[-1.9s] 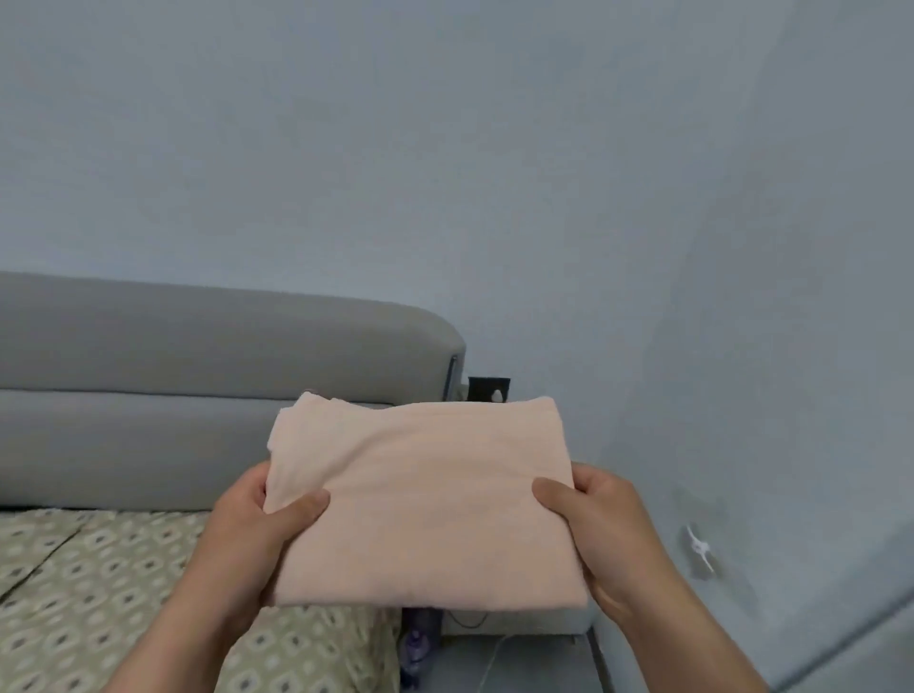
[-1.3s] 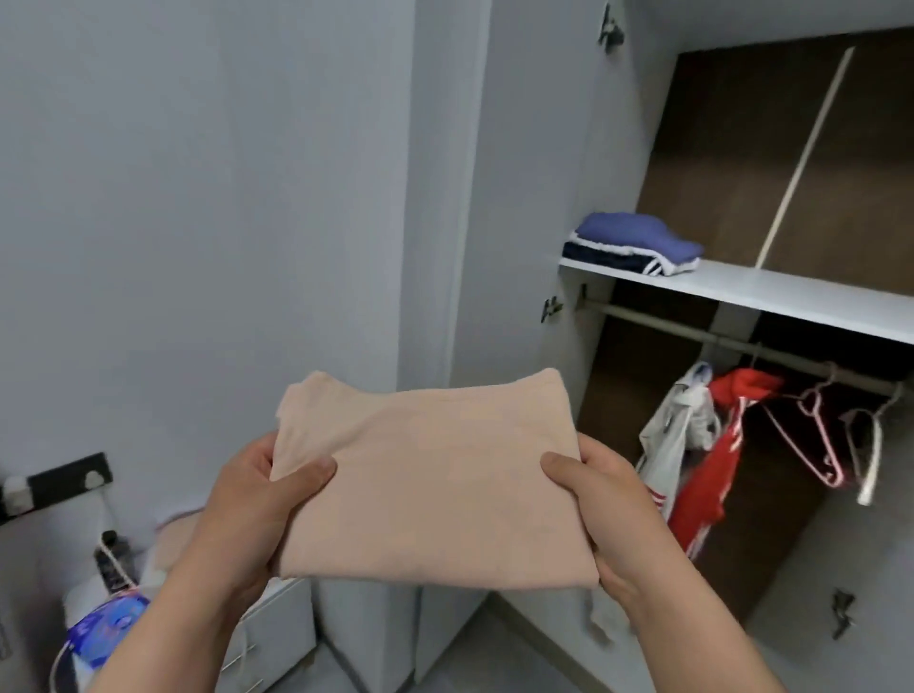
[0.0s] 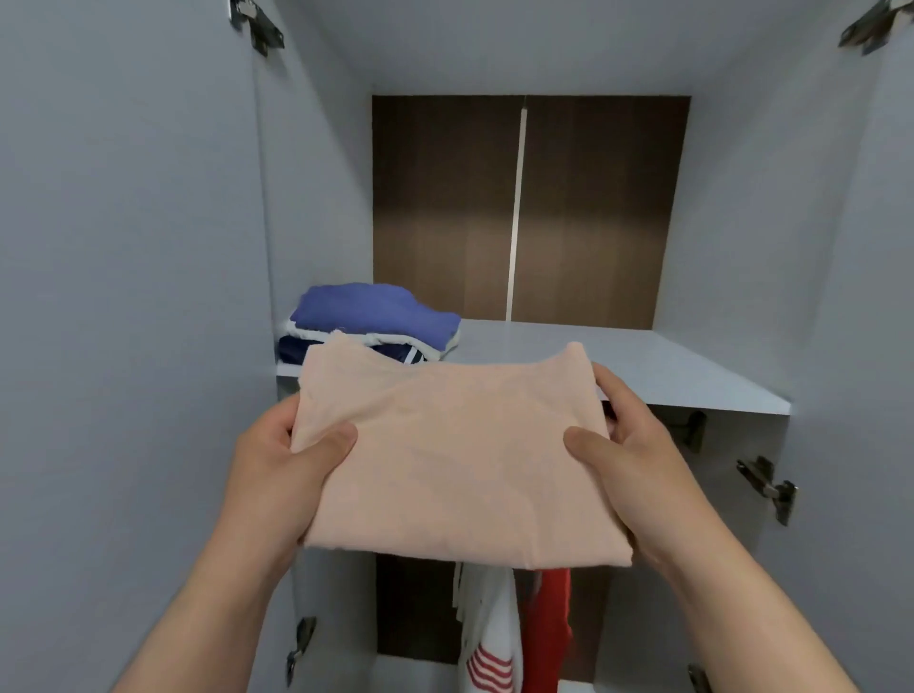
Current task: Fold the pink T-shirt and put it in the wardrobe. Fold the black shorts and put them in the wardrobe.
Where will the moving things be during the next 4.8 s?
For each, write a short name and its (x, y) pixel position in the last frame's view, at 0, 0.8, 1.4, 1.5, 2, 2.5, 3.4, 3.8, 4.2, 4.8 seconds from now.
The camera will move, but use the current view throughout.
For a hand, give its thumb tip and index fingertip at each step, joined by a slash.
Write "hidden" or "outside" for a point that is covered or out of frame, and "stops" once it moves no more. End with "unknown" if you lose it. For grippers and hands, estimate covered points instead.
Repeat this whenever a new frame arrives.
pink T-shirt: (460, 457) (410, 285) (393, 309) (396, 310) (392, 315) (383, 309) hidden hidden hidden hidden
left hand: (355, 429)/(351, 400) (335, 250)/(341, 242) (329, 288)/(327, 282) (341, 277)/(344, 262) (386, 299)/(376, 299) (371, 295)/(375, 300) outside unknown
right hand: (574, 439)/(565, 362) (465, 290)/(463, 270) (446, 329)/(434, 317) (449, 318)/(448, 307) (404, 314)/(417, 310) (459, 344)/(458, 339) unknown

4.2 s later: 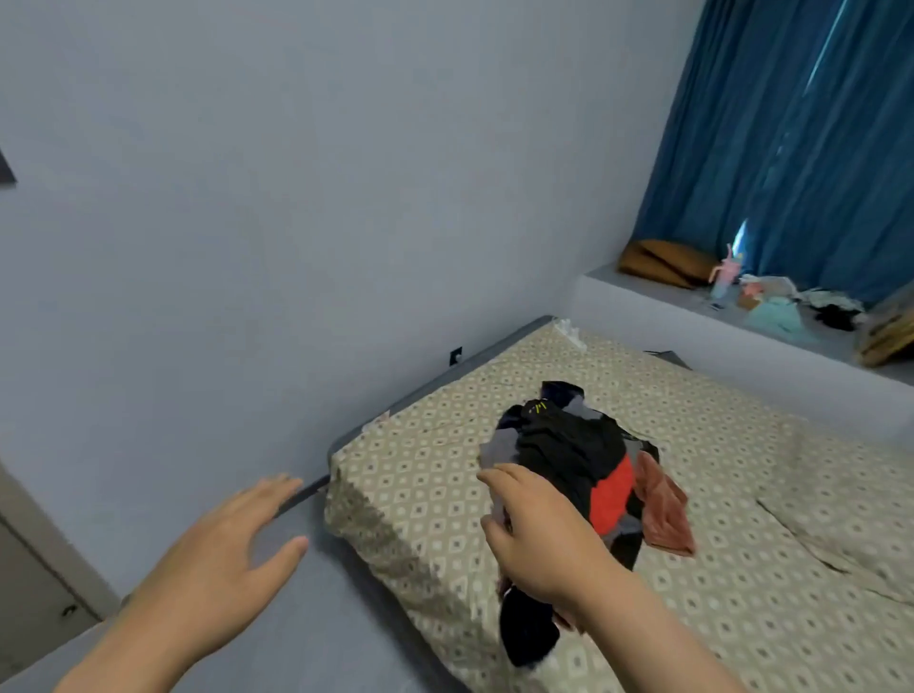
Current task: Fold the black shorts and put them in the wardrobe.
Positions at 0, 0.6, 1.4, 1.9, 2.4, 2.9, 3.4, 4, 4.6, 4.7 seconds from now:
black shorts with yellow print: (564, 450) (564, 450) (564, 450) (557, 461) (574, 449) (585, 460) (661, 497) (851, 603) (852, 557) (850, 554)
left hand: (302, 541)/(301, 476) (543, 477)/(541, 447) (538, 483)/(535, 478) (532, 525)/(519, 511) (572, 447)/(566, 464) (586, 481)/(597, 469) (659, 467)/(658, 478) (845, 513)/(844, 491) outside outside
right hand: (480, 510)/(474, 466) (695, 519)/(690, 481) (621, 500)/(615, 493) (578, 518)/(585, 519) (585, 525)/(576, 523) (622, 468)/(623, 467) (688, 465)/(671, 458) outside/(910, 574) outside outside

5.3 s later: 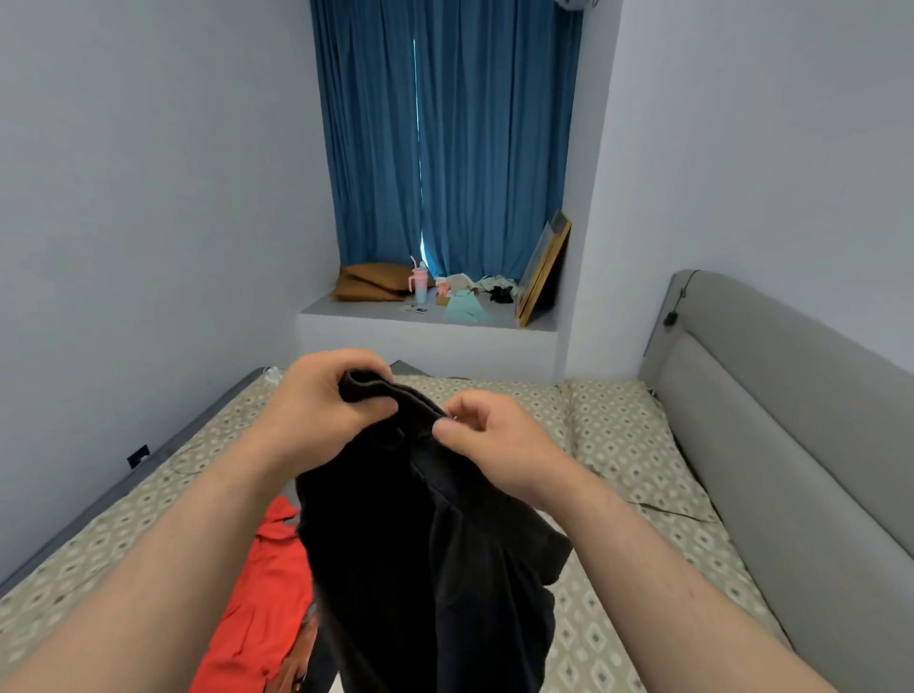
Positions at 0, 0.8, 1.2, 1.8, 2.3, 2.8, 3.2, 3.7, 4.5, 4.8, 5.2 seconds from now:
black shorts with yellow print: (421, 543) (408, 470) (402, 491) (414, 459) (444, 471) (392, 506) (345, 506) (315, 531) (388, 536) (418, 524) (418, 547)
left hand: (391, 404)/(399, 380) (377, 290)/(360, 274) (362, 301)/(348, 296) (336, 267)/(323, 253) (286, 314)/(282, 308) (267, 441)/(267, 435) (216, 488)/(217, 482) (196, 525)/(195, 525) (340, 549)/(329, 554) (372, 514)/(379, 513) (345, 541)/(347, 544)
right hand: (435, 425)/(438, 437) (502, 487)/(499, 506) (432, 482)/(427, 515) (536, 498)/(529, 496) (602, 311)/(603, 307) (508, 403)/(503, 399) (429, 405)/(426, 401) (371, 425)/(368, 423) (423, 424)/(422, 423) (452, 388)/(448, 387) (424, 412)/(423, 413)

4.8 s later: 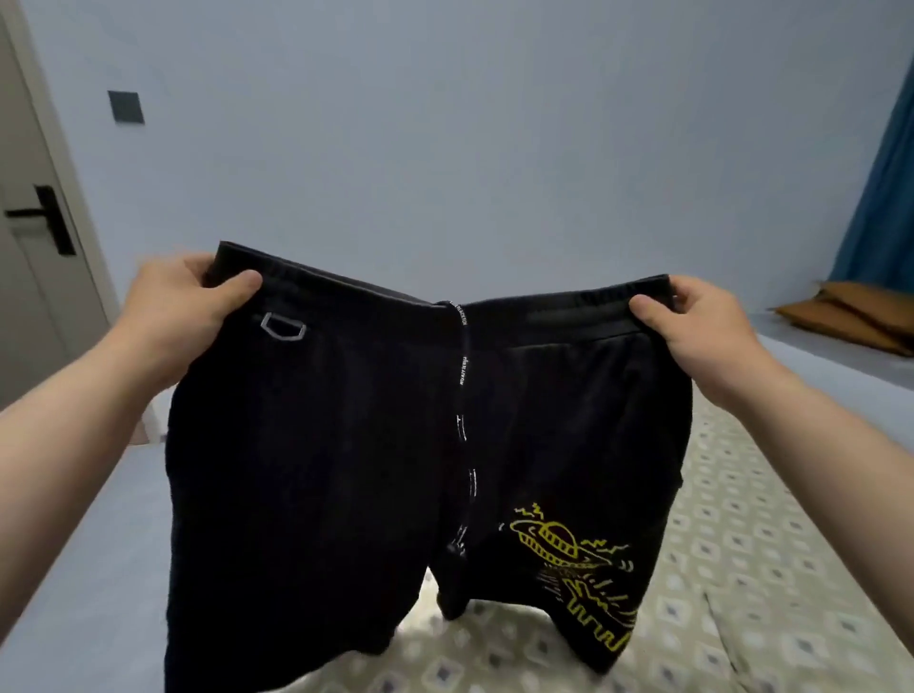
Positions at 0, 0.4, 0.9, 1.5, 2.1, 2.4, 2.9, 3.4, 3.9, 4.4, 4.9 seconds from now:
black shorts with yellow print: (428, 457) (437, 511) (411, 529) (398, 524) (407, 508) (395, 458) (305, 411) (274, 449) (335, 482) (302, 617) (373, 671)
left hand: (255, 276)/(262, 284) (285, 333)/(287, 340) (310, 441)/(310, 446) (396, 455)/(393, 457) (379, 455)/(376, 446) (358, 421)/(374, 408) (253, 274)/(250, 246) (249, 278)/(243, 234) (275, 603)/(300, 548) (258, 523)/(243, 538) (327, 592)/(317, 583)
right hand: (631, 296)/(626, 293) (582, 337)/(582, 341) (496, 422)/(498, 428) (403, 450)/(403, 451) (421, 445)/(403, 435) (419, 371)/(398, 363) (420, 254)/(411, 241) (261, 295)/(281, 279) (334, 273)/(342, 290) (479, 473)/(474, 473) (502, 582)/(500, 581)

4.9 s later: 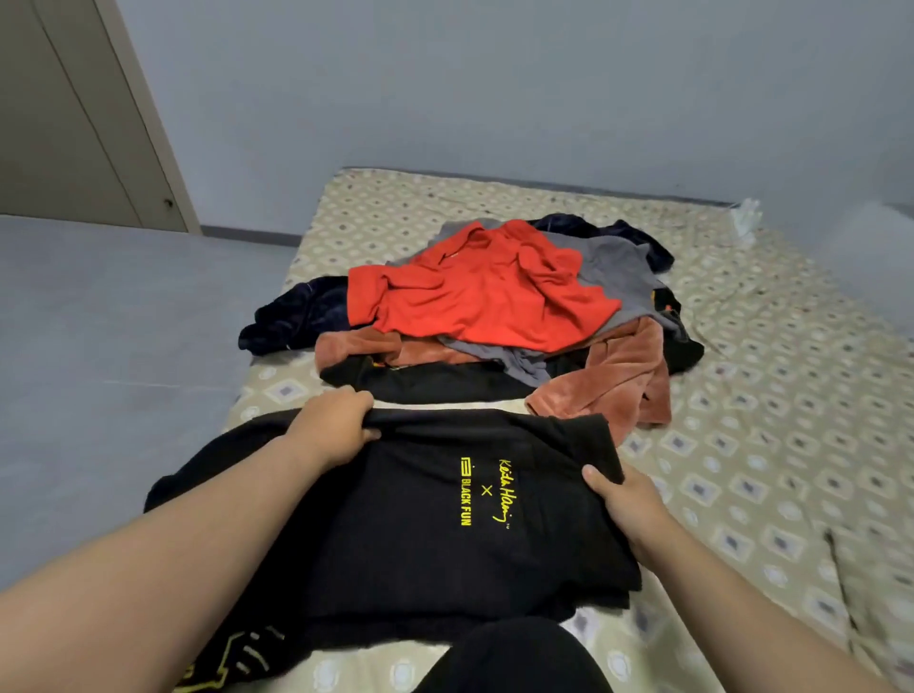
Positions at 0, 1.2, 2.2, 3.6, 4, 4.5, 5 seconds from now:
black shorts with yellow print: (421, 526) (429, 516) (417, 510) (409, 510) (414, 520) (405, 524) (397, 527)
left hand: (374, 433)/(362, 421) (247, 483)/(220, 469) (204, 579)/(223, 572) (209, 422)/(224, 422) (248, 529)/(238, 537) (225, 588)/(226, 562) (362, 592)/(360, 508)
right hand: (585, 468)/(581, 465) (614, 469)/(614, 493) (442, 576)/(424, 570) (412, 563)/(435, 576) (381, 579)/(392, 489) (617, 524)/(653, 523) (584, 499)/(579, 478)

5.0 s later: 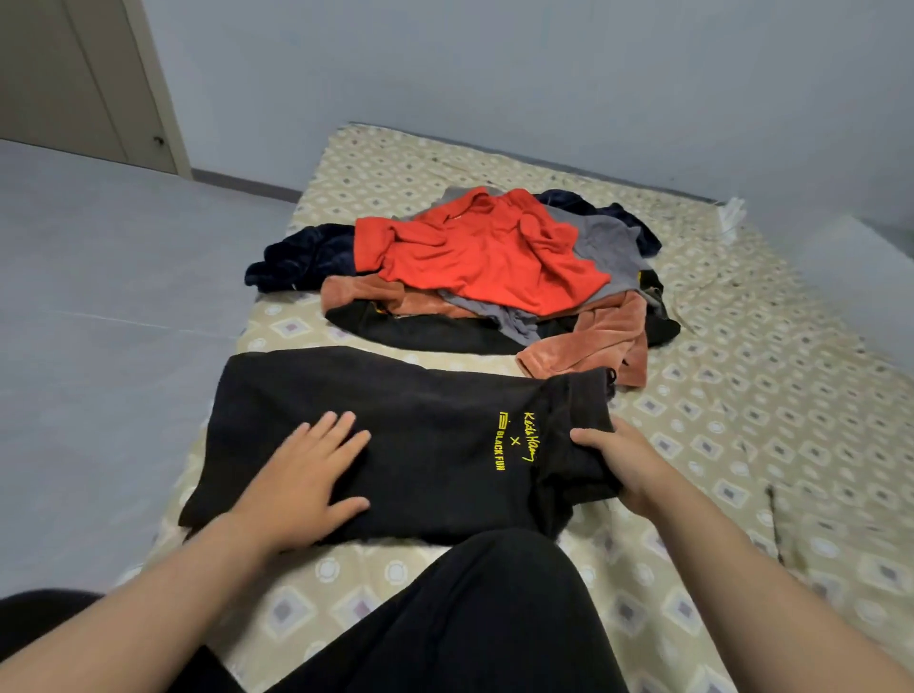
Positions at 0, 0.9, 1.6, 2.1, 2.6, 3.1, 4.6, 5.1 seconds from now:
black shorts with yellow print: (400, 450) (328, 444) (320, 451) (332, 454) (333, 457) (332, 457) (33, 165) outside
left hand: (367, 502)/(367, 432) (284, 436)/(295, 439) (242, 449)/(221, 453) (263, 452)/(264, 455) (256, 441)/(262, 434) (259, 412)/(269, 425) outside unknown
right hand: (569, 436)/(565, 420) (321, 447)/(315, 439) (385, 452)/(414, 430) (430, 458)/(423, 443) (410, 412)/(401, 421) (394, 409)/(405, 398) (157, 138)/(157, 82) outside

